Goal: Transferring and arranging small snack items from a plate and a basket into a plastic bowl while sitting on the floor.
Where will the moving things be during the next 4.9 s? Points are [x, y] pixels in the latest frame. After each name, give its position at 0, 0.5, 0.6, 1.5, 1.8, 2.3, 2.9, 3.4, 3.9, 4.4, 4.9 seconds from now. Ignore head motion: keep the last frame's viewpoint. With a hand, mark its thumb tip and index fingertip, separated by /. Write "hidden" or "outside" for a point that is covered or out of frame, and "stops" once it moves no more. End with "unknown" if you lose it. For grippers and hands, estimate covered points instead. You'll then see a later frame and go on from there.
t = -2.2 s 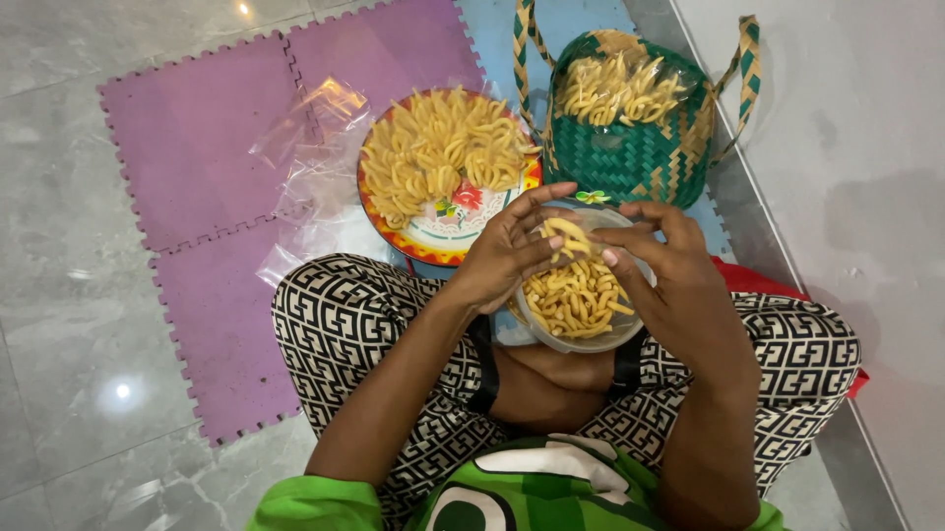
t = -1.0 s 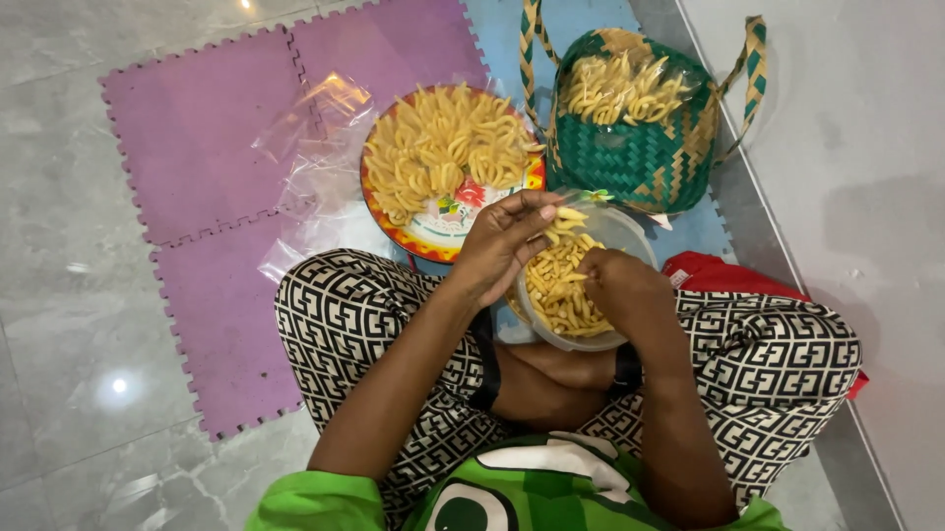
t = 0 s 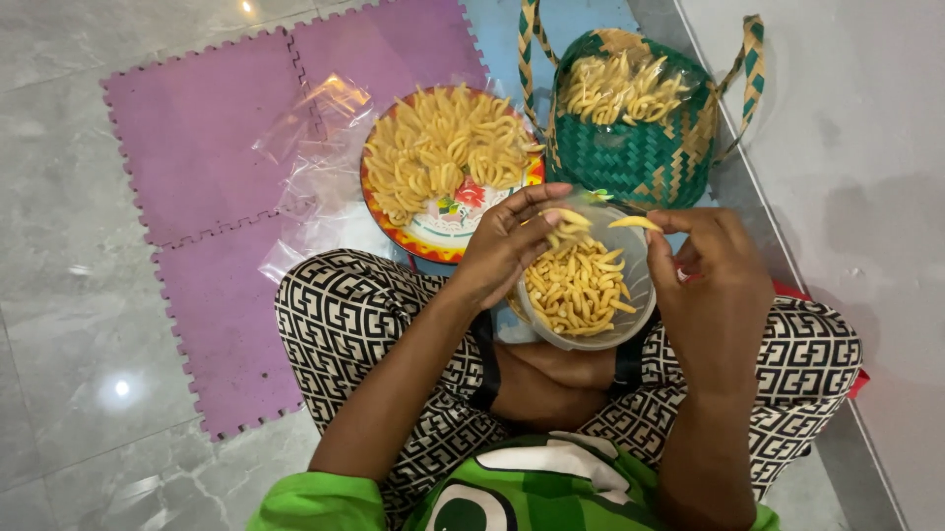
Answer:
small clear plastic snack bag: [571, 221] [511, 177] [507, 173] [571, 218] [561, 221] [567, 221] [538, 197] [444, 171] [385, 206] [395, 210] [390, 201]
slender yellow snack stick: [633, 223] [655, 228] [654, 230] [578, 204] [560, 211] [570, 214] [539, 186] hidden hidden hidden hidden
left hand: [557, 221]/[566, 192] [495, 184]/[490, 174] [489, 177]/[485, 169] [558, 230]/[556, 206] [556, 231]/[556, 205] [558, 229]/[558, 201] [525, 196]/[525, 174] [433, 172]/[426, 159] [373, 218]/[368, 210] [385, 227]/[382, 225] [390, 224]/[375, 218]
right hand: [655, 241]/[659, 220] [671, 245]/[674, 229] [669, 246]/[670, 229] [602, 207]/[599, 201] [577, 211]/[579, 207] [638, 198]/[599, 190] [679, 203]/[667, 174] [687, 237]/[692, 211] [673, 236]/[681, 207] [666, 242]/[673, 210] [665, 243]/[669, 214]

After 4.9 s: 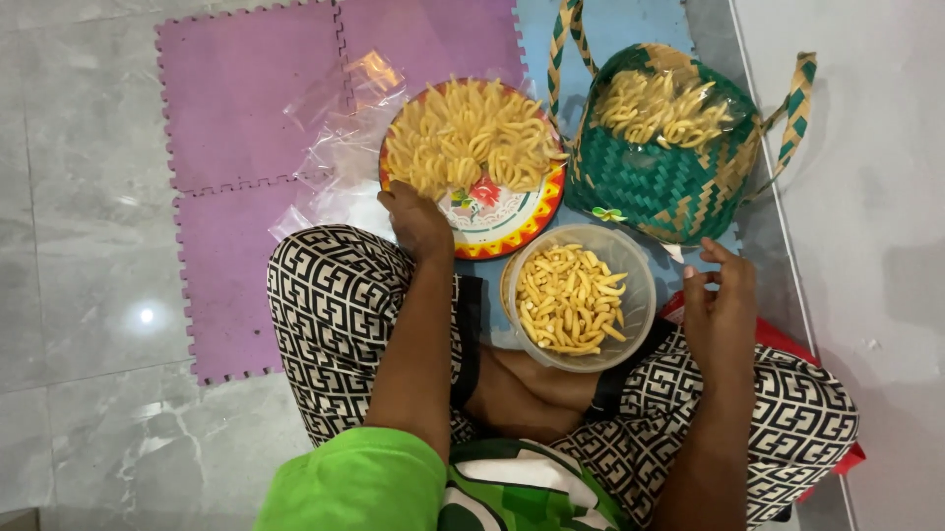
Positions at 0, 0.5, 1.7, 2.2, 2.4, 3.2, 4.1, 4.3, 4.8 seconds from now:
small clear plastic snack bag: hidden hidden hidden [322, 112] [324, 106] [555, 181] [603, 227] [603, 227] [610, 230]
left hand: [422, 201]/[407, 193] [426, 204]/[397, 182] [349, 165]/[346, 137] [348, 145]/[347, 141] [335, 137]/[334, 135] [553, 190]/[562, 172] [589, 228]/[594, 216] [587, 227]/[593, 212] [592, 233]/[600, 223]
right hand: [694, 268]/[705, 240] [688, 269]/[698, 241] [707, 267]/[713, 242] [706, 265]/[709, 241] [705, 262]/[707, 239] [719, 264]/[708, 245] [609, 306]/[614, 300] [612, 306]/[621, 300] [686, 237]/[694, 224]

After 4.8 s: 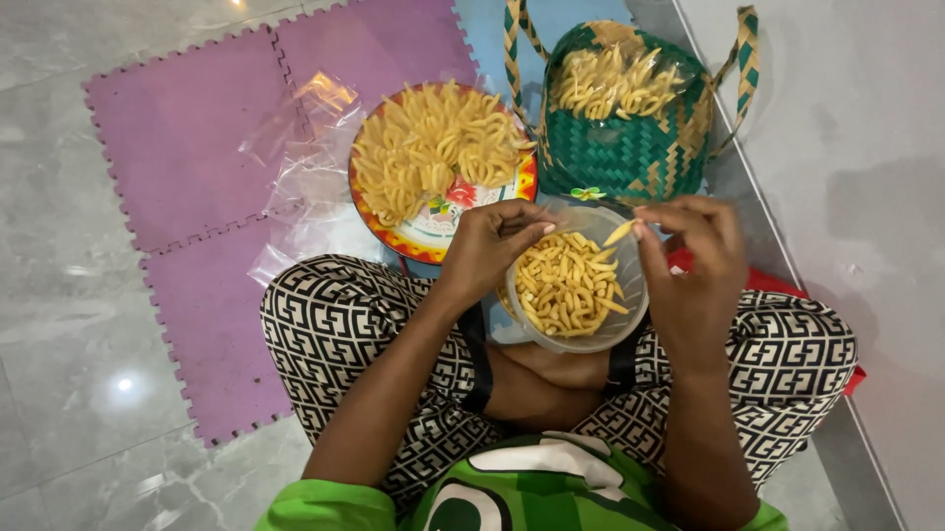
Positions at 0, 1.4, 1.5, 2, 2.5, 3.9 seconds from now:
slender yellow snack stick: [620, 232] [571, 229] [565, 231] [557, 216] [555, 211] [555, 230]
left hand: [549, 230]/[555, 218] [553, 238]/[562, 219] [550, 233]/[562, 217] [542, 212]/[551, 200] [539, 218]/[541, 200] [558, 238]/[563, 199]
right hand: [637, 219]/[642, 206] [595, 228]/[583, 220] [583, 238]/[573, 225] [601, 234]/[596, 221] [532, 311]/[537, 306] [590, 233]/[594, 227]

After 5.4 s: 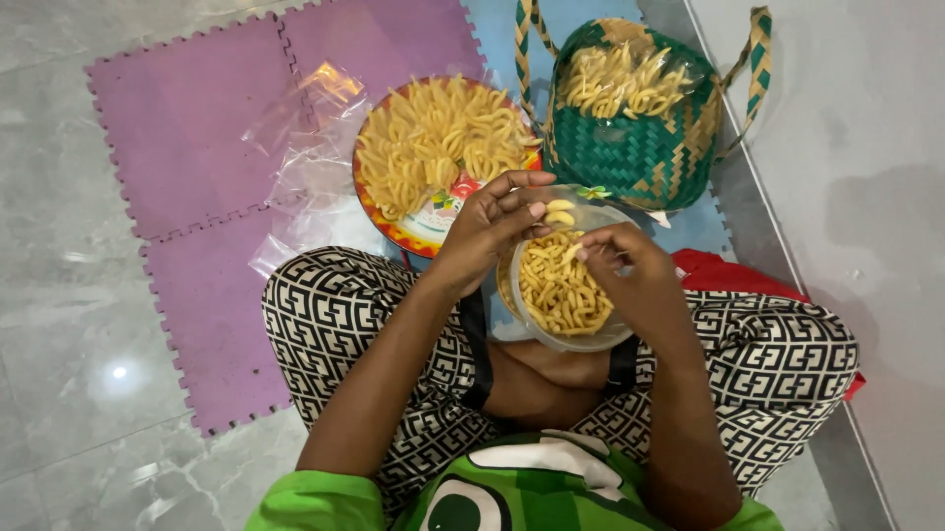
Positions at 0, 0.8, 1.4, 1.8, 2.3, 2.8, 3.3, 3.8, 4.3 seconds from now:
small clear plastic snack bag: [565, 211] [566, 210] [566, 213] [570, 218] [576, 227] [580, 224] [584, 225] [580, 224] [569, 235]
slender yellow snack stick: [560, 205] [560, 204] [561, 207] [564, 214] [573, 223] [574, 216] [581, 219] hidden hidden
short yellow snack stick: [558, 218] [560, 215] [561, 220] [564, 226] [572, 236] [579, 228] [585, 230] hidden hidden
crescent-shaped yellow snack piece: hidden hidden [595, 227] [604, 228] [609, 237] [604, 206] [606, 203] [573, 211] [563, 226]
left hand: [541, 205]/[549, 178] [541, 204]/[551, 174] [543, 207]/[551, 179] [544, 214]/[556, 186] [554, 223]/[568, 194] [556, 223]/[568, 196] [559, 224]/[566, 212] [563, 230]/[564, 208] [564, 237]/[569, 215]
right hand: [582, 259]/[582, 248] [520, 280]/[529, 268] [613, 245]/[609, 231] [629, 235]/[624, 221] [634, 228]/[628, 214] [632, 200]/[628, 198] [634, 204]/[627, 208] [588, 207]/[600, 218] [586, 230]/[564, 211]

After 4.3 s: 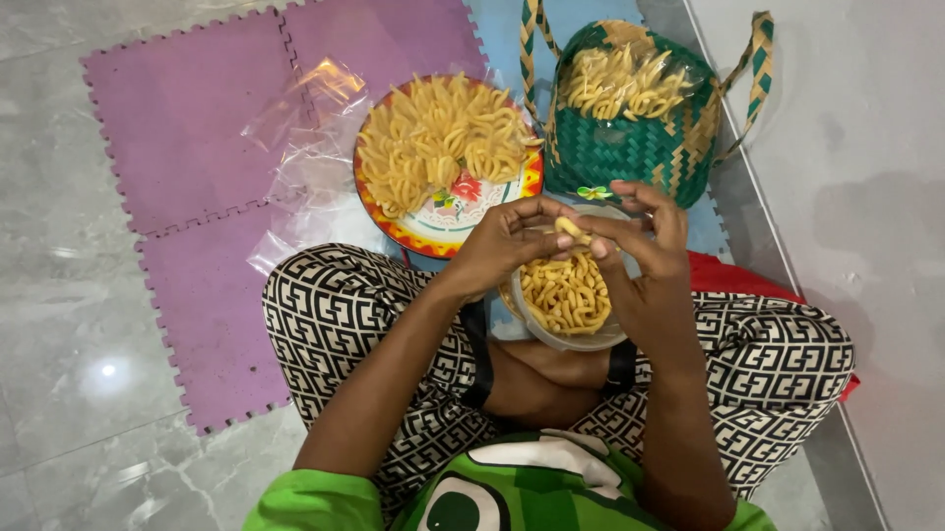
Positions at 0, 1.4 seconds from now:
small clear plastic snack bag: [574, 236] [548, 206]
crescent-shaped yellow snack piece: [570, 227] [542, 196]
left hand: [568, 239]/[573, 216] [545, 211]/[551, 177]
right hand: [594, 231]/[571, 212] [687, 222]/[674, 193]

